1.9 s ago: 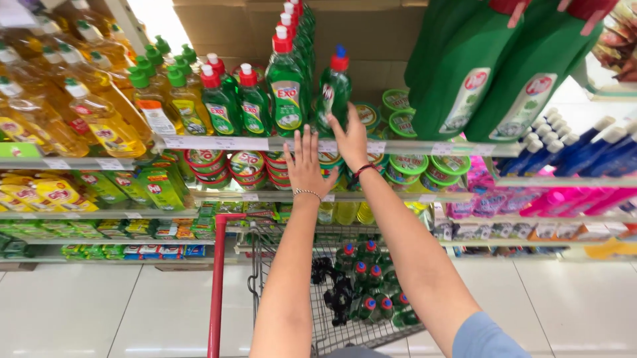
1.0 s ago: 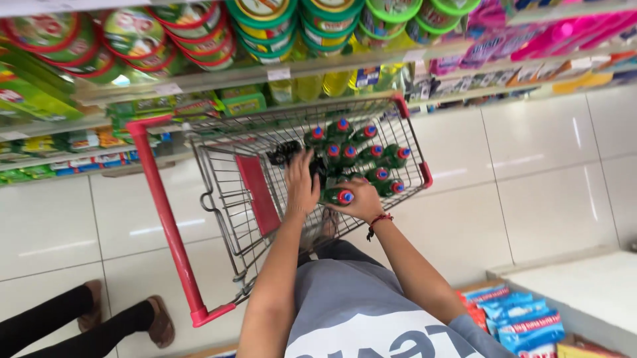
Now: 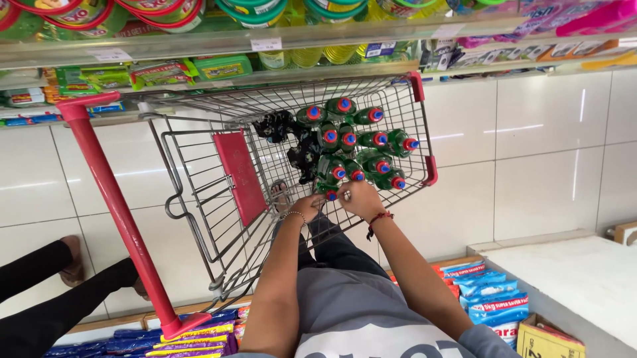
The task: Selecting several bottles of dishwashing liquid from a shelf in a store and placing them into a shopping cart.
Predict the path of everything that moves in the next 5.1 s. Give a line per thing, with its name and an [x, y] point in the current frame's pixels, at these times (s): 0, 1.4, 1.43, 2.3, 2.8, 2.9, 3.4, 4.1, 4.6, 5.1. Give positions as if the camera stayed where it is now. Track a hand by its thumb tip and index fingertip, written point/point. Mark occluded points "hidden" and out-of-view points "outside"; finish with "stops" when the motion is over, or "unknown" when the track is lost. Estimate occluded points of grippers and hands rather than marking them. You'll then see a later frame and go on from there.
black patterned cloth: [294, 142] [296, 148] [296, 148] [295, 134] [308, 118] [319, 124] outside outside outside outside
left hand: [315, 210]/[324, 195] [298, 177]/[299, 178] [298, 176]/[298, 177] [244, 123]/[260, 106] [263, 130]/[243, 65] [306, 125]/[286, 58] outside outside outside outside
right hand: [343, 198]/[340, 197] [322, 187]/[314, 175] [323, 187]/[314, 175] [284, 149]/[285, 131] [331, 72]/[329, 30] [331, 71]/[334, 18] [354, 52]/outside outside outside outside

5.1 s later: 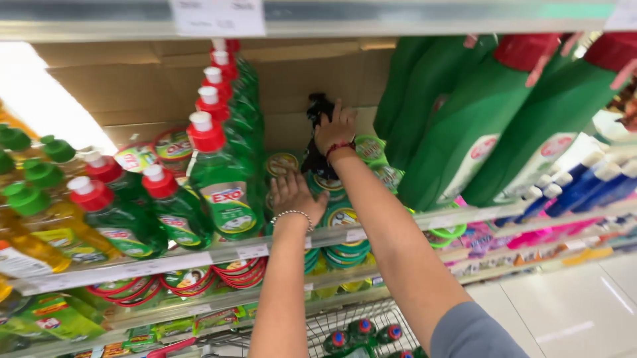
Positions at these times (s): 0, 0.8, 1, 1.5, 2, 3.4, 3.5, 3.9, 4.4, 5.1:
black patterned cloth: [318, 139] [343, 188] [341, 198] [353, 154] [292, 158] [329, 239] [331, 239] [399, 223] [352, 194] [351, 158]
left hand: [325, 192]/[293, 168] [320, 178]/[296, 157] [315, 192]/[298, 166] [321, 209]/[302, 182] [315, 203]/[302, 188] [325, 260]/[299, 211] [318, 256]/[300, 211] [328, 247]/[317, 220] [320, 197]/[303, 172] [325, 201]/[302, 173]
right hand: [315, 127]/[322, 112] [343, 197]/[345, 168] [344, 205]/[336, 180] [345, 150]/[359, 129] [284, 139]/[277, 131] [302, 206]/[295, 205] [304, 208]/[297, 209] [374, 189]/[375, 199] [330, 178]/[317, 161] [333, 138]/[343, 118]

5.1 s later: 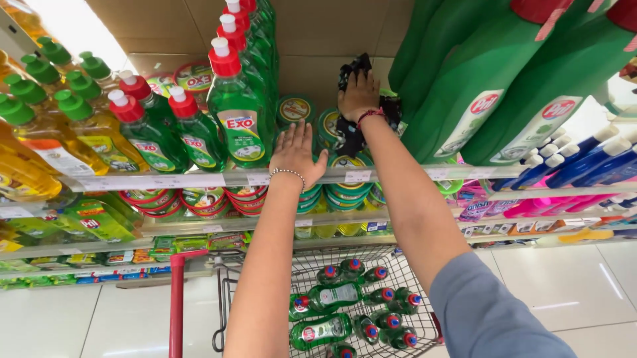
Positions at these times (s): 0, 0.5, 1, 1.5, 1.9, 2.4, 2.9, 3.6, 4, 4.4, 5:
small green Pril dishwashing liquid bottle: [340, 351] [340, 351] [340, 351] [340, 351] [342, 346] [344, 339] [360, 335] [338, 307] [341, 322] [333, 334] [315, 319]
black patterned cloth: [356, 114] [392, 151] [367, 301] outside outside outside outside [354, 354] [336, 340] [406, 321] [331, 353]
left hand: [324, 152]/[305, 123] [334, 146]/[323, 126] [340, 299]/[346, 270] outside/[350, 345] [349, 355]/[357, 346] [344, 342]/[339, 327] [350, 318]/[361, 293] [317, 292]/[349, 273] [317, 297]/[342, 277] [299, 323]/[351, 312] [283, 302]/[321, 281]
right hand: [340, 92]/[352, 71] [364, 150]/[376, 134] [376, 251]/[368, 252] outside outside outside/[354, 325] [374, 346]/[372, 329] outside/[340, 356] [334, 345]/[326, 333] [406, 303]/[408, 293] outside

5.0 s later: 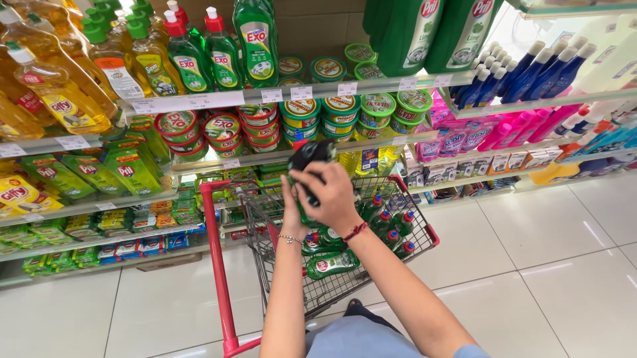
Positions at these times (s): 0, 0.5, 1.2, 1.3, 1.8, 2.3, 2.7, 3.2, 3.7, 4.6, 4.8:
small green Pril dishwashing liquid bottle: [307, 199] [314, 189] [339, 173] [337, 166] [320, 103] [309, 36] [304, 29] [307, 33] [307, 37] [278, 71] [278, 71]
black patterned cloth: [313, 164] [326, 159] [338, 135] [343, 140] [345, 155] [333, 93] [329, 96] [330, 96] [331, 97] [346, 129] [336, 140]
left hand: [281, 179]/[310, 172] [292, 173]/[320, 170] [328, 156]/[339, 171] [323, 147]/[332, 160] [306, 95]/[298, 90] [300, 79]/[288, 51] [295, 77]/[281, 52] [296, 80]/[283, 55] [299, 80]/[284, 59] [303, 93]/[282, 68] [301, 122]/[297, 101]
right hand: [299, 186]/[294, 172] [308, 176]/[316, 154] [339, 125]/[336, 118] [344, 121]/[338, 115] [320, 145]/[331, 123] [310, 74]/[321, 48] [304, 71]/[317, 47] [308, 79]/[320, 53] [312, 76]/[322, 59] [333, 122]/[321, 69] [324, 122]/[331, 89]

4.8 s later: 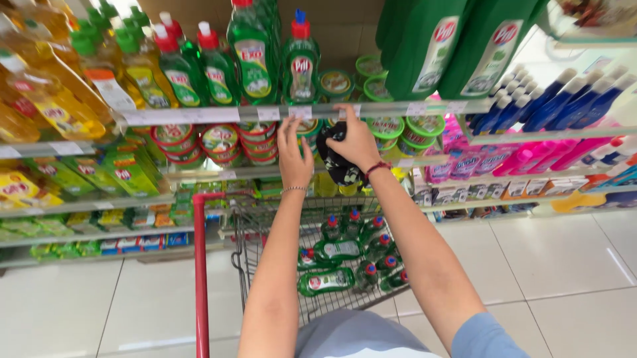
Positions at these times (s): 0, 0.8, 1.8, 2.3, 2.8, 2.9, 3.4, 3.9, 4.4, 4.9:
black patterned cloth: [338, 159] [335, 272] [346, 264] [333, 258] [331, 235] [332, 229] [339, 187] [293, 162] [278, 154] [268, 193]
larger green Pril Lime dishwashing liquid bottle: [337, 250] [337, 250] [339, 250] [340, 240] [323, 243] [321, 242] [316, 211] [309, 200] [300, 189] [311, 172]
left hand: [302, 139]/[299, 117] [297, 280]/[292, 265] [330, 298]/[316, 283] [330, 276]/[328, 286] [336, 238]/[318, 244] [333, 226]/[316, 234] [296, 214]/[317, 220] [284, 186]/[317, 194] [275, 177]/[295, 167] [279, 190]/[294, 179]
right hand: [327, 140]/[337, 106] [318, 266]/[323, 251] [336, 278]/[321, 258] [339, 277]/[325, 243] [325, 250]/[325, 224] [322, 242]/[324, 216] [320, 186]/[322, 173] [278, 176]/[288, 146] [268, 161]/[267, 133] [255, 204]/[241, 189]

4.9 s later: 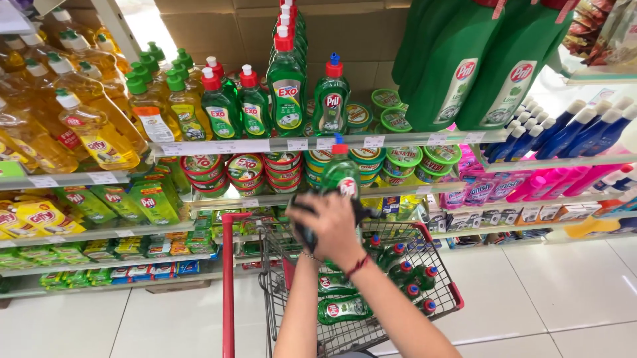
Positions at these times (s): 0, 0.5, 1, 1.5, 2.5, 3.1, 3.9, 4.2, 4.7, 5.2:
black patterned cloth: [314, 219] [362, 166] [382, 180] [339, 190] [373, 191] [319, 220] [377, 195] [397, 215] [386, 290] [435, 301]
larger green Pril Lime dishwashing liquid bottle: [340, 199] [348, 238] [358, 254] [338, 218] [339, 207] [340, 199] [369, 213] [365, 252] [354, 286] [397, 187]
left hand: [311, 217]/[325, 207] [333, 232]/[366, 235] [337, 233]/[383, 244] [318, 201]/[343, 195] [296, 208]/[323, 187] [300, 216]/[321, 201] [341, 221]/[356, 209] [342, 249]/[365, 230] [333, 285]/[352, 270] [398, 193]/[375, 180]
right hand: [301, 229]/[290, 216] [352, 175]/[356, 161] [378, 175]/[365, 169] [319, 205]/[331, 174] [356, 177]/[359, 171] [313, 234]/[313, 217] [369, 208]/[371, 193] [387, 212]/[391, 207] [376, 279]/[374, 271] [417, 223]/[426, 181]

